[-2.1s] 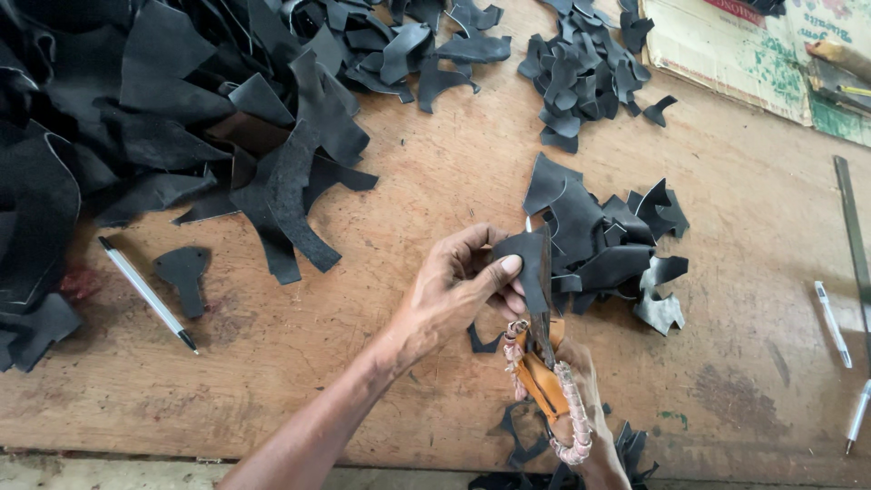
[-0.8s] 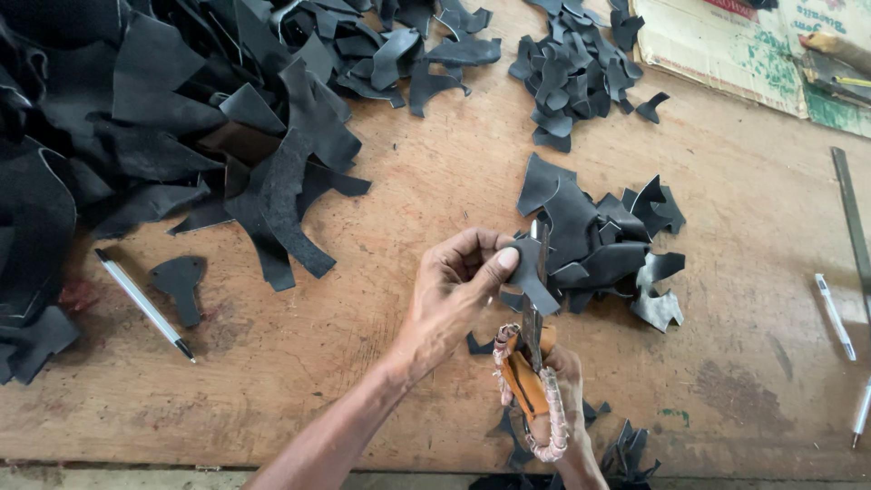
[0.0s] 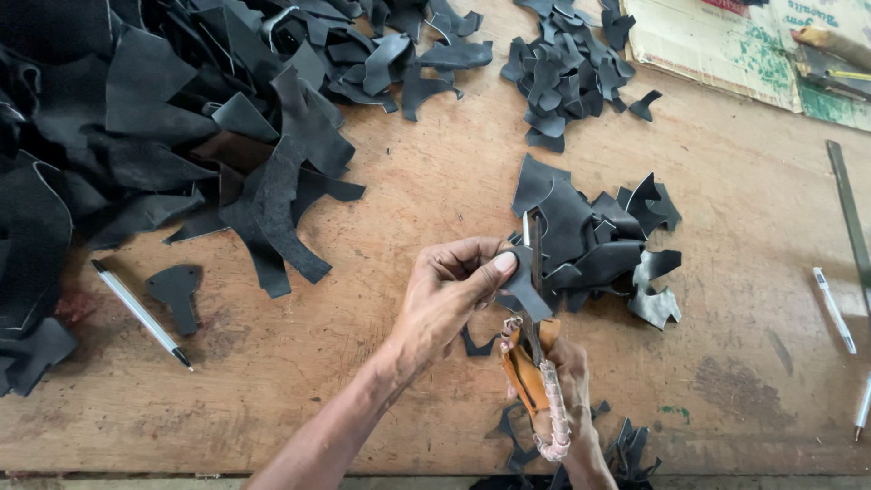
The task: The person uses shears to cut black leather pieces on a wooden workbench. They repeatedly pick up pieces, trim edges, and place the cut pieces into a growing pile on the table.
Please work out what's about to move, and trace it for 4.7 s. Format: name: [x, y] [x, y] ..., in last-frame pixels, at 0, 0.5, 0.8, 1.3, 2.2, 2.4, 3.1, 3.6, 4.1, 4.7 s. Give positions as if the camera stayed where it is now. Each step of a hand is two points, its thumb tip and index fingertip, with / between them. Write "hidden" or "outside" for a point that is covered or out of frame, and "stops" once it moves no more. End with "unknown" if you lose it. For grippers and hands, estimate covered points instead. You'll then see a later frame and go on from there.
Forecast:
shears with orange wrapped handles: [535, 347] [529, 369] [505, 398] [538, 387] [555, 377] [586, 373] [611, 424] [627, 377] [627, 379] [606, 369]
small black leather piece: [521, 279] [506, 311] [477, 338] [485, 350] hidden hidden hidden hidden hidden hidden
curved black leather offcut: hidden hidden [518, 286] [518, 286] [518, 286] [537, 320] hidden hidden hidden hidden
left hand: [511, 258]/[520, 260] [497, 291]/[507, 285] [476, 314]/[483, 314] [487, 333]/[494, 325] [475, 285]/[489, 261] [503, 368]/[517, 308] [570, 421]/[584, 383] [603, 297]/[620, 266] [600, 336]/[614, 312] [500, 296]/[493, 280]
right hand: [527, 361]/[509, 346] [531, 405]/[531, 390] [503, 422]/[490, 421] [556, 393]/[511, 392] [569, 384]/[535, 377] [595, 388]/[567, 375] [613, 401]/[594, 385] [614, 383]/[608, 372] [618, 387]/[605, 379] [588, 371]/[594, 365]

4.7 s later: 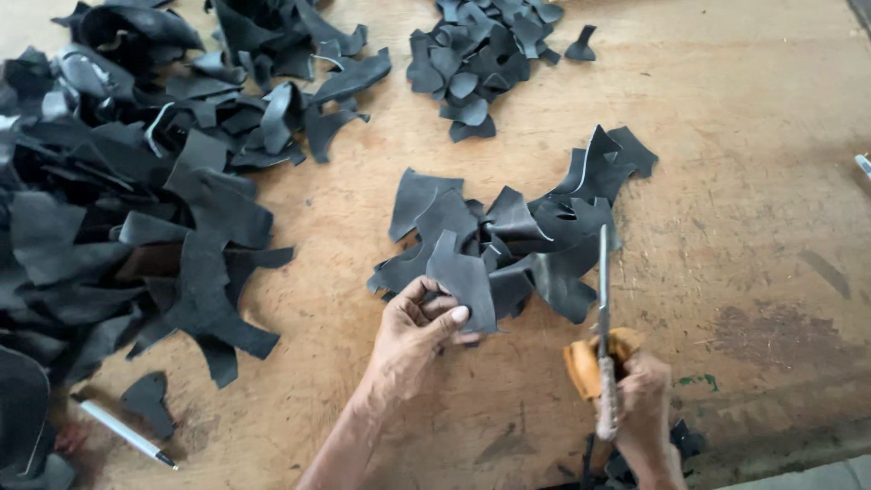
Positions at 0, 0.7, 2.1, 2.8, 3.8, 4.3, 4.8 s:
shears with orange wrapped handles: [604, 351] [515, 380] [498, 362] [514, 357] [496, 351] [497, 360] [513, 364]
broad black leather piece: [463, 279] [401, 272] [430, 287] [431, 285] [427, 301] [421, 315] [417, 329]
left hand: [459, 311]/[451, 296] [411, 292]/[403, 285] [424, 296]/[435, 274] [424, 290]/[438, 271] [421, 296]/[438, 283] [417, 302]/[436, 297] [415, 318]/[427, 292]
right hand: [585, 358]/[590, 350] [522, 394]/[503, 385] [485, 375]/[481, 365] [499, 360]/[493, 357] [479, 366]/[477, 364] [512, 373]/[487, 370] [542, 370]/[510, 375]

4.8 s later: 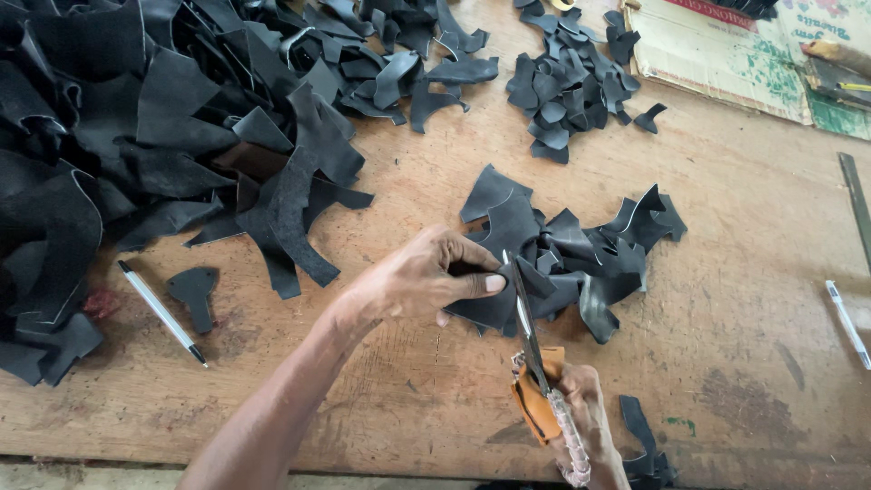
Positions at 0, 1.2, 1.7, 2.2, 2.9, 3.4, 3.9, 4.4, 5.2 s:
shears with orange wrapped handles: [536, 365] [529, 357] [536, 354] [540, 355] [546, 358] [543, 364] [544, 349] [545, 350] [538, 349]
broad black leather piece: [493, 299] [508, 253] [515, 251] [519, 251] [523, 253] [521, 263] [528, 274] stops
left hand: [504, 286]/[504, 271] [514, 280]/[516, 284] [521, 282]/[518, 287] [521, 268]/[526, 273] [521, 271]/[515, 281] [510, 282]/[514, 278] [528, 280]/[513, 281] [525, 280]/[516, 279] [519, 280]/[523, 278]
right hand: [568, 375]/[525, 376] [511, 358]/[501, 349] [521, 356]/[509, 354] [522, 357]/[513, 351] [536, 360]/[521, 361] [543, 365]/[525, 369] [519, 355]/[517, 350] [531, 356]/[520, 357] [538, 355]/[512, 358]

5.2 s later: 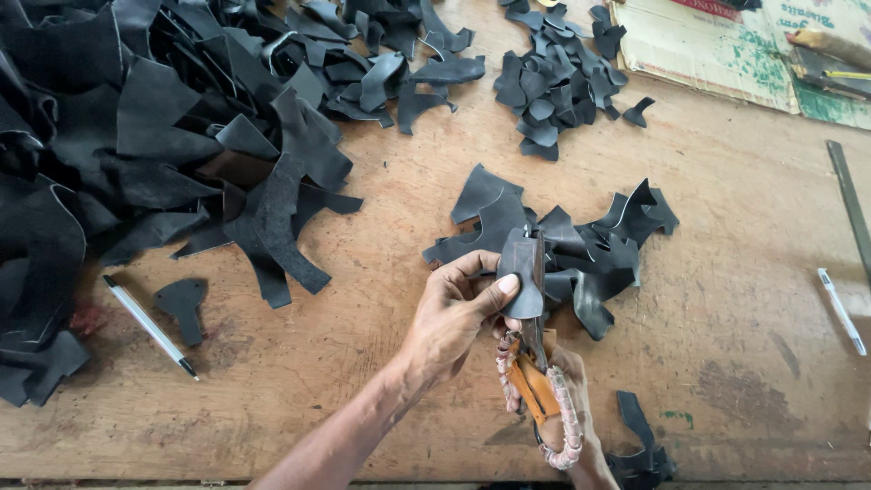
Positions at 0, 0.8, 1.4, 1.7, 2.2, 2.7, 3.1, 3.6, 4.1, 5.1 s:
shears with orange wrapped handles: [535, 348] [538, 357] [530, 373] [525, 377] [524, 376] [512, 382] [516, 374] [514, 364] stops
broad black leather piece: [521, 274] [528, 300] [497, 298] [485, 302] [484, 305] [482, 311] [482, 290] [493, 263] [490, 260] [488, 256]
left hand: [513, 280]/[517, 277] [526, 296]/[529, 303] [503, 290]/[510, 293] [497, 298]/[500, 300] [496, 305]/[501, 304] [487, 323]/[486, 308] [486, 311]/[487, 293] [494, 280]/[489, 257] [487, 270]/[485, 252] [487, 265]/[486, 248]
right hand: [535, 355]/[509, 358] [527, 351]/[508, 355] [525, 375]/[508, 369] [511, 395]/[516, 389] [509, 392]/[503, 378] [493, 395]/[488, 388] [495, 378]/[486, 374] [495, 379]/[497, 375] [501, 364]/[495, 370] [509, 365]/[499, 374]

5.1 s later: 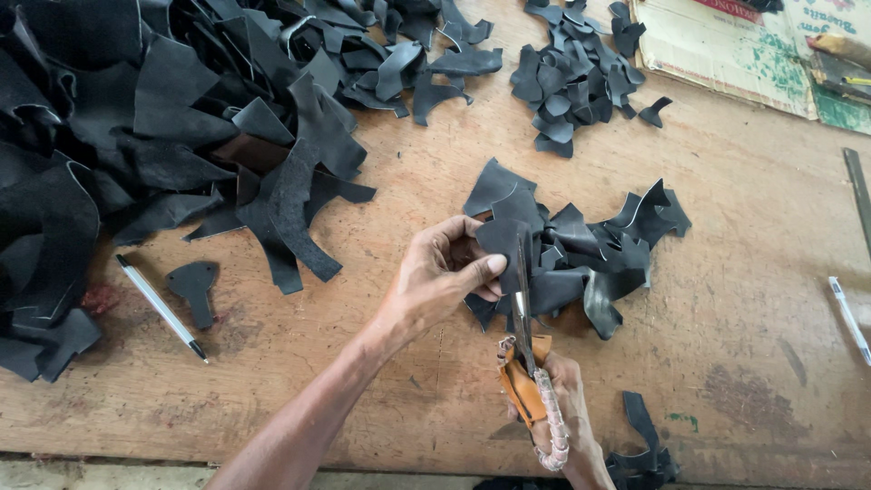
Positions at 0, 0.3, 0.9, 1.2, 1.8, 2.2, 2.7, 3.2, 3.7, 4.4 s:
shears with orange wrapped handles: [527, 357] [527, 348] [527, 351] [536, 341] [537, 344] [537, 347] [533, 350] [538, 347] [529, 387] [557, 385]
broad black leather piece: [502, 249] [508, 256] [507, 257] [520, 265] [515, 267] [518, 271] [524, 277] [526, 281] [511, 325] [505, 389]
left hand: [501, 258]/[500, 241] [505, 262]/[503, 237] [505, 254]/[509, 244] [514, 263]/[517, 256] [509, 262]/[511, 263] [510, 267]/[510, 269] [516, 267]/[516, 271] [520, 262]/[526, 266] [505, 302]/[512, 298] [499, 373]/[505, 363]
right hand: [518, 360]/[506, 369] [509, 357]/[501, 353] [516, 352]/[502, 355] [518, 346]/[508, 342] [526, 339]/[505, 351] [528, 341]/[507, 348] [523, 347]/[504, 351] [535, 345]/[512, 351] [527, 382]/[512, 392] [561, 392]/[532, 393]

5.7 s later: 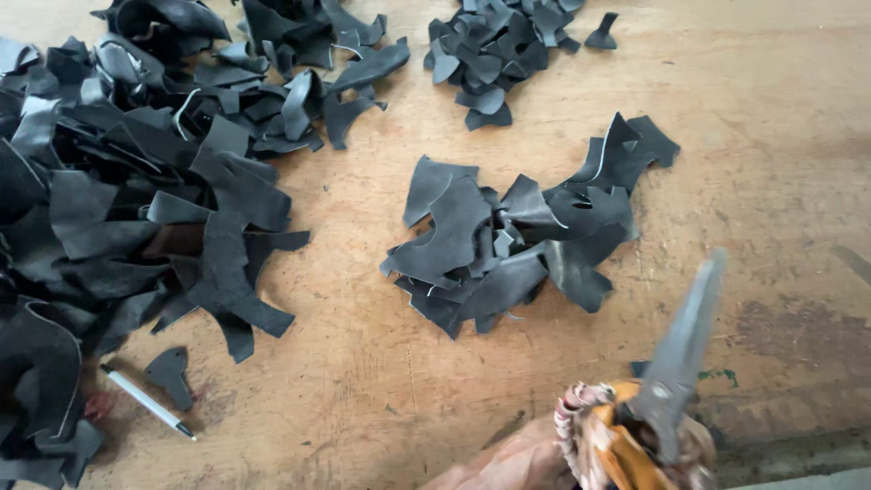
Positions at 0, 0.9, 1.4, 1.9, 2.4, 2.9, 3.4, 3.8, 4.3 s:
shears with orange wrapped handles: [659, 406] [574, 413] [592, 408] [586, 405] [568, 409] [564, 423] [558, 381] [584, 381] [597, 382]
long pointed black leather piece: [531, 269] [493, 289] [475, 289] [479, 309] [463, 325] [451, 278] [454, 262] [535, 237] [493, 268]
left hand: [582, 456]/[596, 427] [477, 315]/[489, 269] [471, 304]/[478, 264] [480, 325]/[492, 283] [474, 303]/[486, 297] [430, 271]/[432, 259] [438, 283]/[437, 282] [462, 327]/[467, 344] [473, 307]/[473, 288]
right hand: [650, 393]/[590, 384] [594, 427]/[559, 409] [600, 415]/[577, 411] [590, 414]/[568, 409] [569, 429]/[565, 419] [565, 432]/[534, 442] [572, 392]/[538, 390] [599, 388]/[573, 374] [599, 384]/[576, 385]

